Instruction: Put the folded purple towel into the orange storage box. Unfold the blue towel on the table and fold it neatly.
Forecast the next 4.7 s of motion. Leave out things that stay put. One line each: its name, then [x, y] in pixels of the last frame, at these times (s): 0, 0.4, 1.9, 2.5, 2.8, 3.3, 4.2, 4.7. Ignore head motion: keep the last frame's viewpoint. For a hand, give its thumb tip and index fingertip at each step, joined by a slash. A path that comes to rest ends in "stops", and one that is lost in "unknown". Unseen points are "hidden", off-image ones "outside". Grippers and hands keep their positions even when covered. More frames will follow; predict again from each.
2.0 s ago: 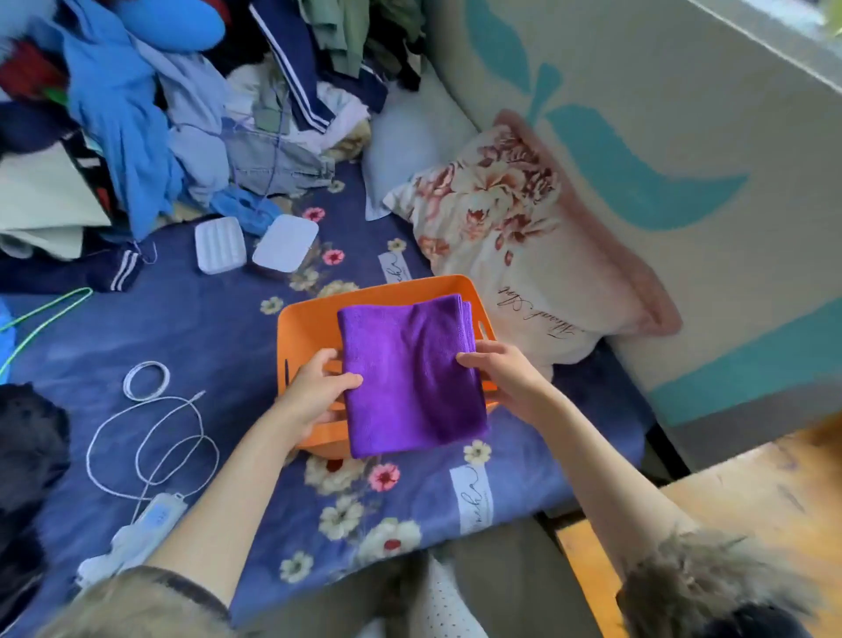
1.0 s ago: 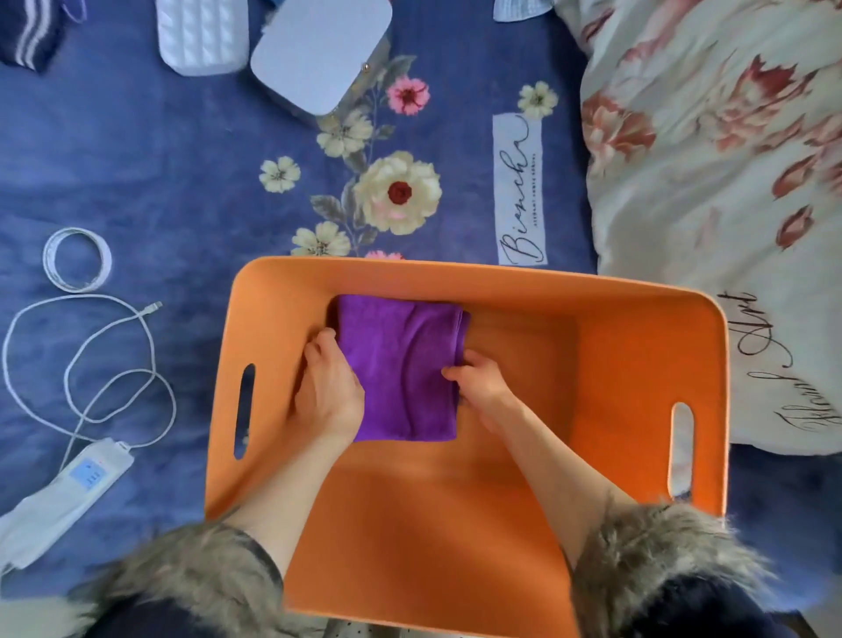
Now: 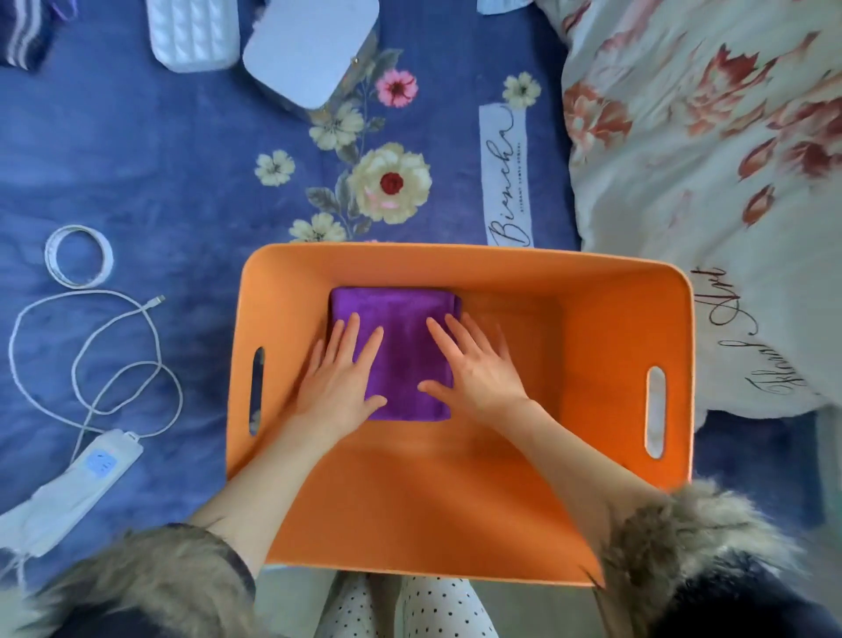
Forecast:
left hand: [388, 393]/[378, 319] [434, 436]/[422, 353] unknown
right hand: [417, 379]/[430, 313] [506, 465]/[543, 368] unknown

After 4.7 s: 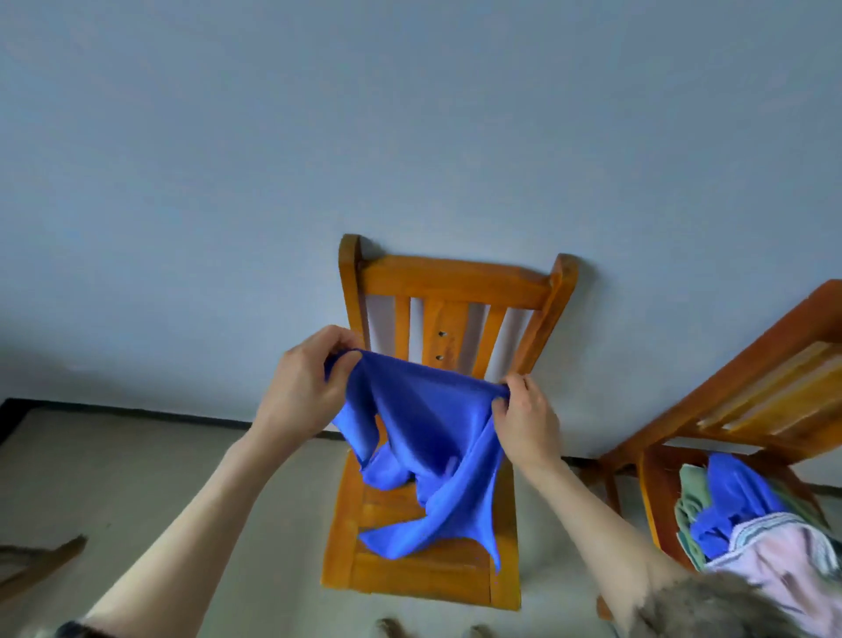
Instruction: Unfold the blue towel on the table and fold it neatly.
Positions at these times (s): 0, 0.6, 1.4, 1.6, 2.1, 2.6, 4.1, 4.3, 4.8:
blue towel with white tag: [432, 428] [170, 451] outside hidden hidden outside outside outside outside
left hand: [348, 354]/[360, 354] outside unknown
right hand: [499, 393]/[501, 382] [269, 324]/[260, 338] unknown

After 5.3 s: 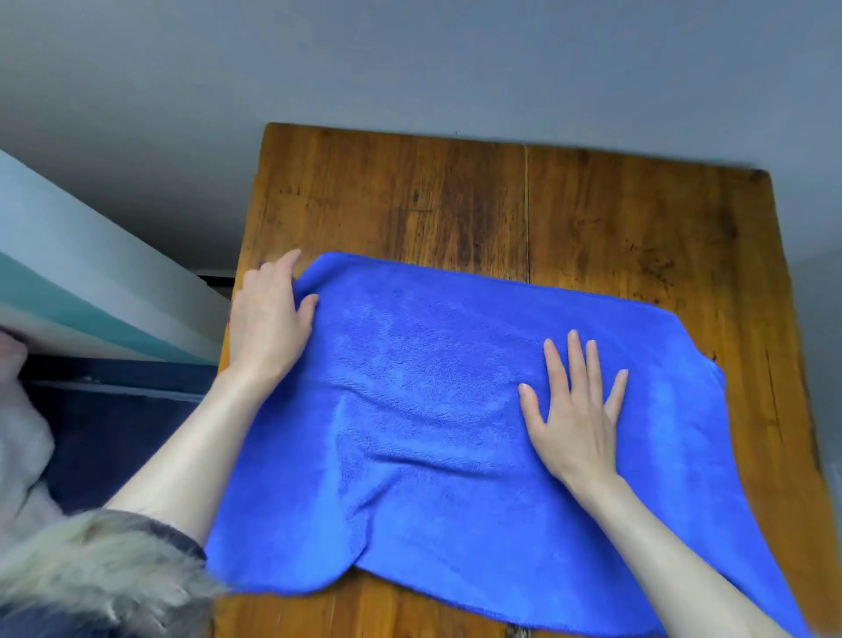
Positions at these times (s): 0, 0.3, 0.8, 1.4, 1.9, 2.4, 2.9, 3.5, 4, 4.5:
blue towel with white tag: [474, 434] [479, 436] [453, 416] [458, 425] [463, 431] [460, 430] [502, 447] [524, 445] [563, 443] [563, 444]
left hand: [309, 294]/[296, 256] [309, 293]/[302, 290] [286, 269]/[269, 240] [335, 369]/[312, 294] [409, 418]/[398, 355] [636, 473]/[629, 404] [640, 488]/[631, 404] [722, 492]/[683, 427] [729, 550]/[703, 432] [709, 551]/[698, 430]
right hand: [523, 385]/[550, 344] [372, 355]/[390, 310] [362, 352]/[384, 305] [360, 352]/[381, 303] [458, 378]/[462, 335] [742, 423]/[729, 402] [701, 416]/[689, 412] [814, 395]/[809, 393] outside [787, 480]/[782, 494]

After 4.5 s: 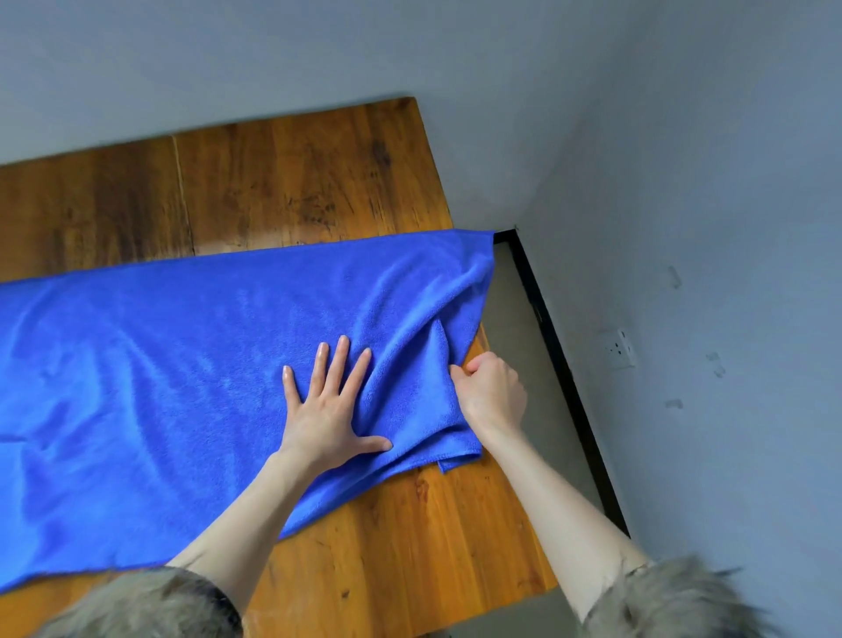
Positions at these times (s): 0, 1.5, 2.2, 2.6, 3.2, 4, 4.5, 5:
blue towel with white tag: [204, 395] [217, 404] [204, 405] [177, 412] outside [30, 442] [94, 412] [204, 464]
left hand: [393, 442]/[355, 344] [493, 486]/[465, 446] [375, 413]/[382, 428] [321, 415]/[327, 425] outside outside [69, 459]/[71, 432] [155, 492]/[175, 443]
right hand: [458, 361]/[464, 374] [492, 386]/[486, 411] [500, 267]/[505, 284] [459, 261]/[456, 265] [22, 266]/[16, 276] [76, 345]/[99, 306] [172, 363]/[199, 316] [319, 490]/[347, 487]

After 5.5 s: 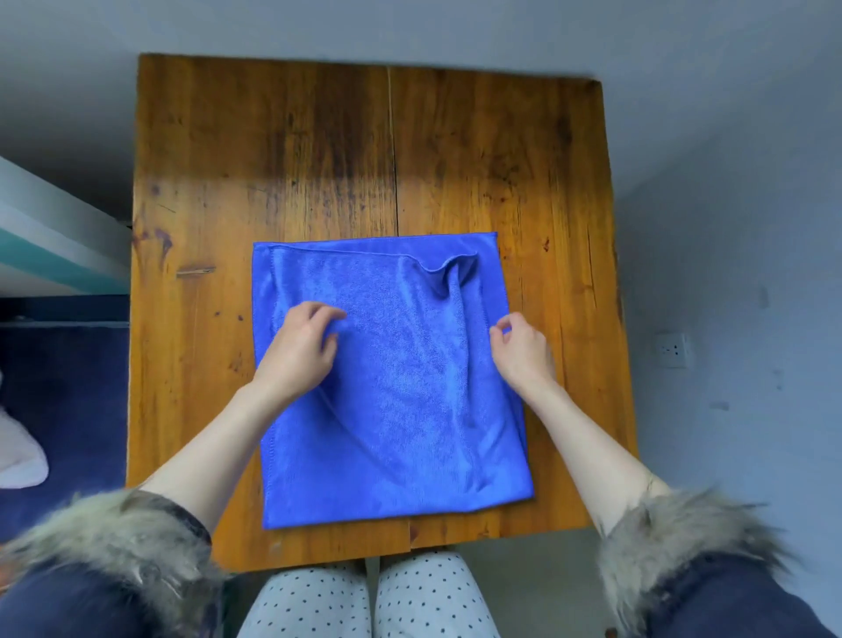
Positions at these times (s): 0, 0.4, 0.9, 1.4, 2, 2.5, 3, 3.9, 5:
blue towel with white tag: [391, 379] [391, 376] [391, 373] [392, 369] [391, 371] [389, 385] [391, 205] [369, 263] [198, 194]
left hand: [327, 333]/[338, 314] [286, 262]/[277, 234] [258, 261]/[262, 262] [256, 248]/[257, 249] [271, 260]/[268, 256] [258, 266]/[254, 267] [47, 25]/[16, 18] outside unknown
right hand: [496, 326]/[496, 330] [463, 257]/[467, 256] [498, 265]/[498, 261] [488, 233]/[486, 231] [463, 234]/[467, 238] [520, 240]/[521, 243] [746, 68]/[753, 61] outside outside

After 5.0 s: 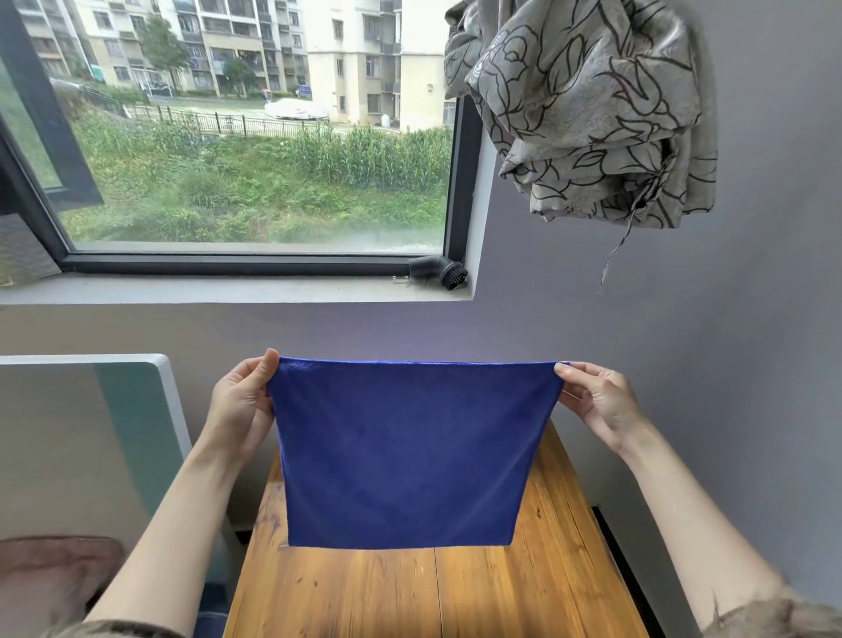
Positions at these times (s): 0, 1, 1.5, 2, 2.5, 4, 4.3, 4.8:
blue towel with white tag: [410, 454] [424, 470] [428, 399] [425, 550] [427, 607] [425, 595] [424, 585] [424, 585]
left hand: [272, 351]/[280, 363] [306, 404]/[308, 412] [316, 361]/[317, 361] [314, 573]/[319, 575] [318, 595]/[320, 600] [340, 528]/[338, 528] [370, 548]/[374, 522] [371, 577]/[364, 544]
right hand: [555, 369]/[553, 367] [532, 389]/[528, 392] [542, 347]/[534, 347] [543, 540]/[536, 542] [529, 572]/[523, 573] [510, 526]/[510, 530] [473, 532]/[480, 514] [485, 567]/[492, 540]

